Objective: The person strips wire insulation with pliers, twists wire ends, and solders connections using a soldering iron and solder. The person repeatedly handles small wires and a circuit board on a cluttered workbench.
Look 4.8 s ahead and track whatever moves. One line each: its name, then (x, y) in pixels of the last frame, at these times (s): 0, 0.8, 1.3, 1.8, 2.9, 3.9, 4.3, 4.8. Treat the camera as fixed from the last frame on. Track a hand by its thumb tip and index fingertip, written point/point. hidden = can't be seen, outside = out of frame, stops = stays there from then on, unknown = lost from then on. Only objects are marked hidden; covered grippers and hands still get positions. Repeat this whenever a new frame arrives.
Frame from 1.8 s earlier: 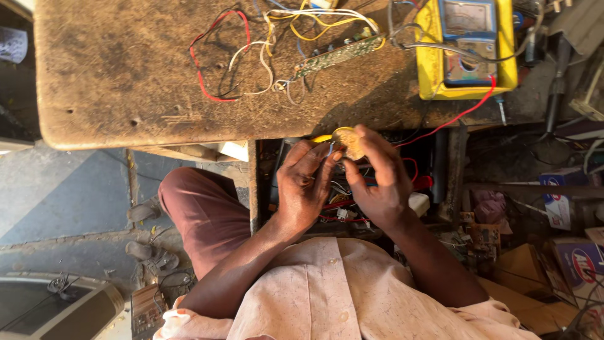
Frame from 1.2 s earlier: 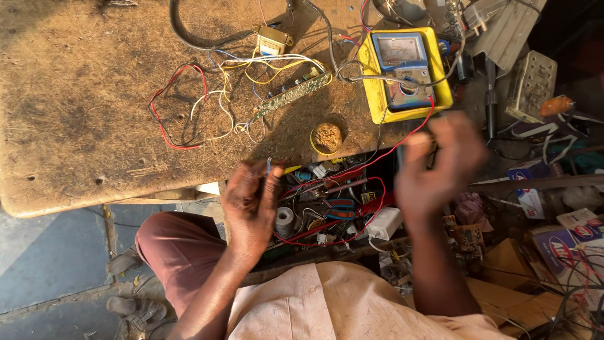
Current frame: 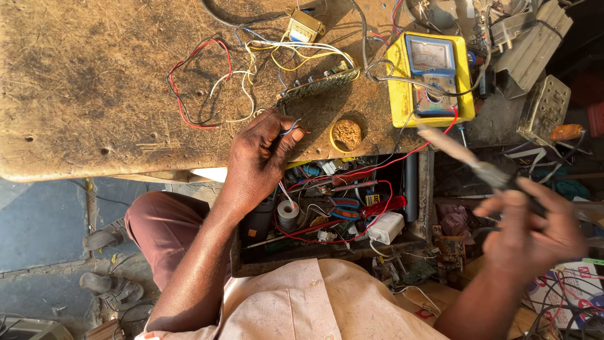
soldering iron: (493, 176) (408, 158) (425, 162) (408, 188) (400, 193) (395, 207) (392, 211) (388, 217)
red, blue and black wire bundle: (290, 129) (270, 141) (278, 148) (294, 161) (301, 171) (298, 175) (295, 179) (290, 184)
left hand: (301, 134)/(293, 129) (281, 146)/(277, 138) (287, 154)/(276, 157) (305, 166)/(295, 167) (311, 178)/(302, 172) (306, 181)/(298, 175) (301, 186)/(295, 181) (298, 191)/(291, 186)
right hand: (520, 188)/(523, 181) (420, 169)/(427, 164) (448, 175)/(449, 167) (439, 193)/(431, 190) (431, 200)/(427, 197) (418, 220)/(421, 218) (415, 224)/(417, 221) (412, 231)/(413, 227)

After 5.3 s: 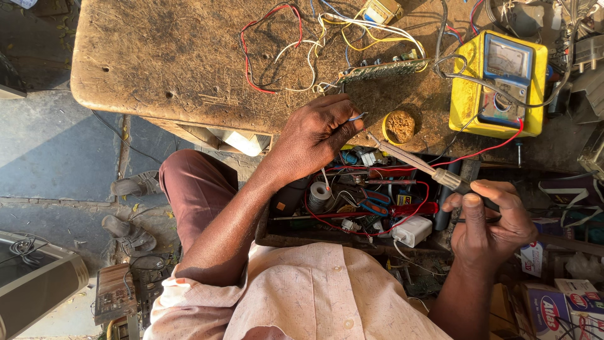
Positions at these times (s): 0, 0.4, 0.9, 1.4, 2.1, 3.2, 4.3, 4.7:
soldering iron: (445, 178) (440, 178) (448, 178) (456, 177) (444, 176) (428, 180) (574, 179) (554, 155)
red, blue and black wire bundle: (355, 118) (350, 118) (346, 118) (345, 114) (354, 117) (346, 119) (312, 134) (322, 130)
left hand: (363, 125)/(356, 121) (357, 127)/(352, 121) (353, 126)/(344, 120) (350, 118)/(344, 111) (351, 127)/(350, 119) (342, 127)/(343, 120) (319, 141)/(317, 133) (327, 138)/(326, 133)
right hand: (471, 194)/(470, 193) (465, 194)/(465, 193) (475, 195)/(474, 193) (482, 193)/(480, 193) (464, 194)/(467, 192) (439, 194)/(447, 199) (587, 208)/(596, 205) (547, 179)/(563, 172)

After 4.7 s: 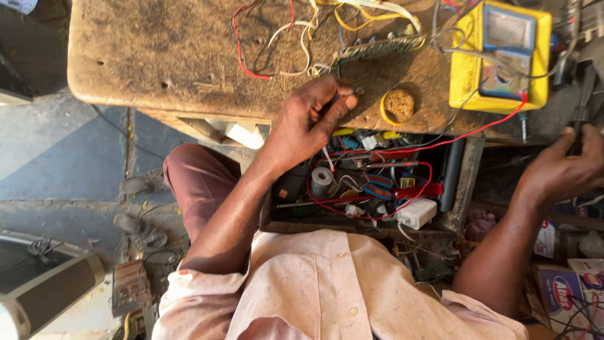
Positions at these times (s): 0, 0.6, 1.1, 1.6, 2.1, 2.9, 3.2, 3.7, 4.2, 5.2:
soldering iron: (581, 111) (601, 113) stops
red, blue and black wire bundle: (345, 93) (357, 153) (360, 154) (356, 153) (365, 157) (369, 164) (377, 173) (403, 146) (545, 25) outside
red and black wire pair: (235, 19) (235, 19) (235, 19) (235, 19) (235, 19) (235, 19) (235, 19) (235, 19) (235, 19) outside
left hand: (351, 101)/(349, 97) (345, 109)/(347, 112) (337, 159)/(341, 155) (352, 138)/(354, 136) (370, 133)/(372, 125) (376, 143)/(378, 137) (381, 152)/(384, 143) (376, 154)/(381, 144) (322, 81)/(313, 55) (293, 24)/outside
right hand: (574, 137)/(591, 128) (386, 175)/(389, 168) (409, 162)/(412, 155) (394, 181)/(396, 177) (381, 195)/(385, 191) (375, 194)/(387, 171) (382, 186)/(391, 175) (433, 167)/(431, 160) (571, 65)/(576, 33) (439, 59)/(454, 45)

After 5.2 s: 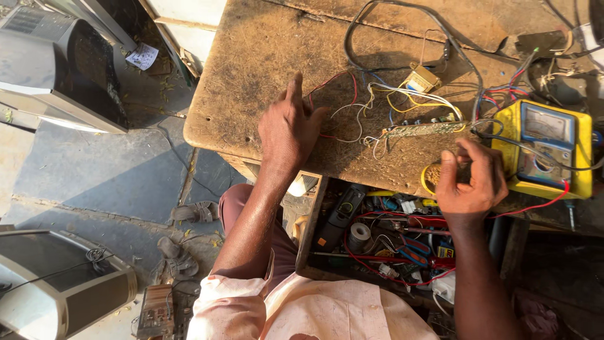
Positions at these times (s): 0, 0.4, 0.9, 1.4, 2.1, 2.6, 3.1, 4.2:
red and black wire pair: (311, 93) (293, 87) (344, 161) (350, 182) (378, 227) (376, 235) (376, 227) (374, 190)
left hand: (321, 111)/(298, 72) (307, 114)/(294, 101) (359, 193)/(362, 178) (359, 207)/(367, 196) (373, 200)/(381, 189) (381, 199)/(386, 190) (385, 204)/(390, 200) (370, 202)/(375, 196)
right hand: (448, 152)/(461, 142) (455, 162)/(467, 152) (414, 227)/(423, 208) (396, 240)/(393, 238) (406, 272)/(402, 273) (393, 283)/(389, 286) (389, 275)/(386, 277) (408, 267)/(418, 243)

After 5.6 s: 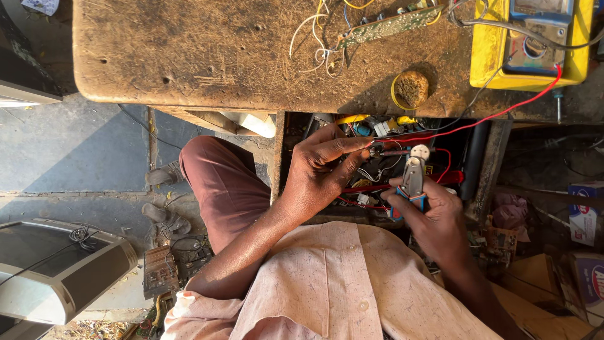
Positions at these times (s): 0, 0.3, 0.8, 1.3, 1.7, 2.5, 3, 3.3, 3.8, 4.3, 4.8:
red and black wire pair: (368, 144) (374, 147) (377, 148) (374, 146) (373, 145) (374, 142) (356, 81) (382, 53) (381, 35) stops
blue-handled wire stripper pliers: (412, 179) (401, 183) (393, 178) (391, 177) (389, 176) (410, 164) (410, 162) (440, 118) (420, 74) (413, 72) (411, 72)
left hand: (365, 156)/(369, 140) (371, 159)/(375, 141) (375, 162)/(380, 144) (371, 164)/(377, 143) (366, 166)/(376, 142) (370, 153)/(372, 140) (351, 92)/(359, 87) (380, 53)/(391, 45) (375, 39)/(386, 31) stops
right hand: (392, 197)/(392, 185) (391, 186)/(396, 174) (385, 179)/(381, 171) (381, 176)/(380, 168) (380, 176)/(378, 171) (397, 171)/(391, 170) (394, 178)/(389, 165) (421, 132)/(435, 122) (412, 80)/(427, 54) (400, 78)/(415, 60) (401, 77)/(413, 67)

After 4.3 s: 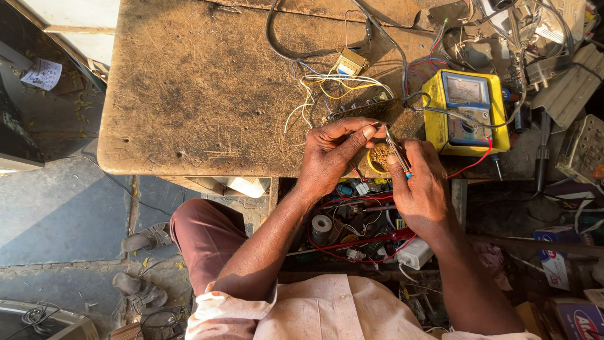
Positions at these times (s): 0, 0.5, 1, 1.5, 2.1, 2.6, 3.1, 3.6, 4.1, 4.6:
red, blue and black wire bundle: (425, 60) (425, 60) (425, 60) (425, 60) (425, 60) (425, 60) (412, 79) (402, 82) (507, 25) (414, 211)
red and black wire pair: (373, 128) (375, 129) (375, 130) (374, 131) (362, 127) (355, 129) (353, 132) (349, 129) (353, 131) (363, 144)
blue-handled wire stripper pliers: (398, 154) (396, 153) (394, 154) (396, 153) (360, 231) hidden hidden hidden hidden hidden
left hand: (369, 133)/(377, 125) (371, 133)/(379, 125) (372, 135)/(379, 127) (371, 134)/(379, 130) (361, 130)/(366, 126) (355, 134)/(357, 136) (354, 137)/(356, 138) (350, 135)/(355, 135) (353, 137)/(355, 138) (362, 151)/(364, 150)
right hand: (389, 158)/(399, 146) (389, 158)/(397, 149) (387, 159)/(396, 150) (388, 158)/(397, 161) (364, 240)/(363, 224) (443, 167)/(447, 160) (418, 85)/(414, 68) (415, 74)/(397, 70) (566, 36)/(570, 19) (427, 196)/(419, 184)

